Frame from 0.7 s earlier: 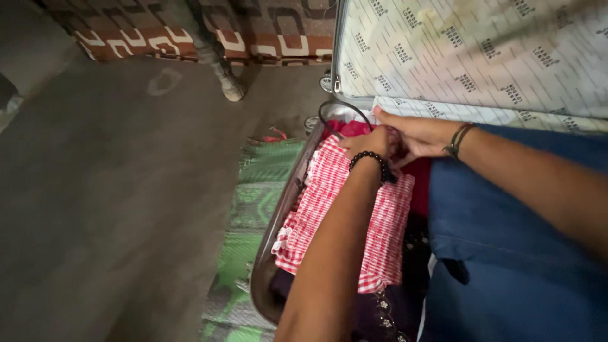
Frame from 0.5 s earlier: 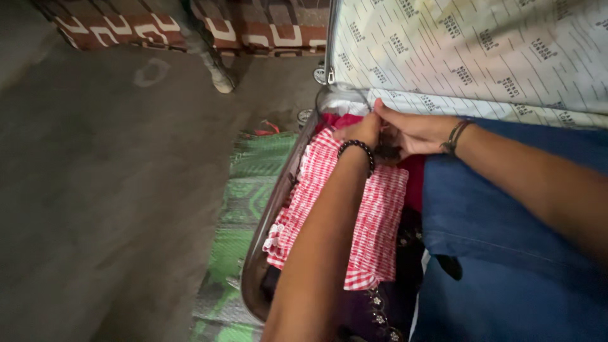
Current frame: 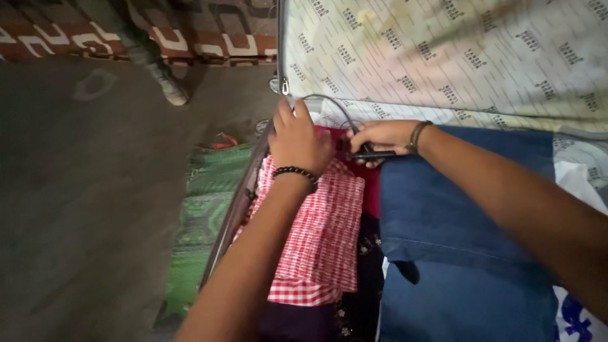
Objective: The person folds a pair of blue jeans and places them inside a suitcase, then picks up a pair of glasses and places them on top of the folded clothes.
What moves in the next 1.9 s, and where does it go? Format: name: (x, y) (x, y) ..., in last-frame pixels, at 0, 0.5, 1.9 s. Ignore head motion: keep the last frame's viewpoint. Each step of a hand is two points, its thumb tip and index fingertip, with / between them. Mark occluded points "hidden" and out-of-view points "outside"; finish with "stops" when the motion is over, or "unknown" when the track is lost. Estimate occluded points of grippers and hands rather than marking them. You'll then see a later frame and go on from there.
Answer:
black-framed glasses: (351, 143) (336, 146) (307, 151)
left hand: (324, 137)/(297, 105) (325, 151)/(309, 142) (284, 193)/(278, 161)
right hand: (349, 148)/(353, 144) (343, 139)/(345, 135) (332, 168)/(323, 150)

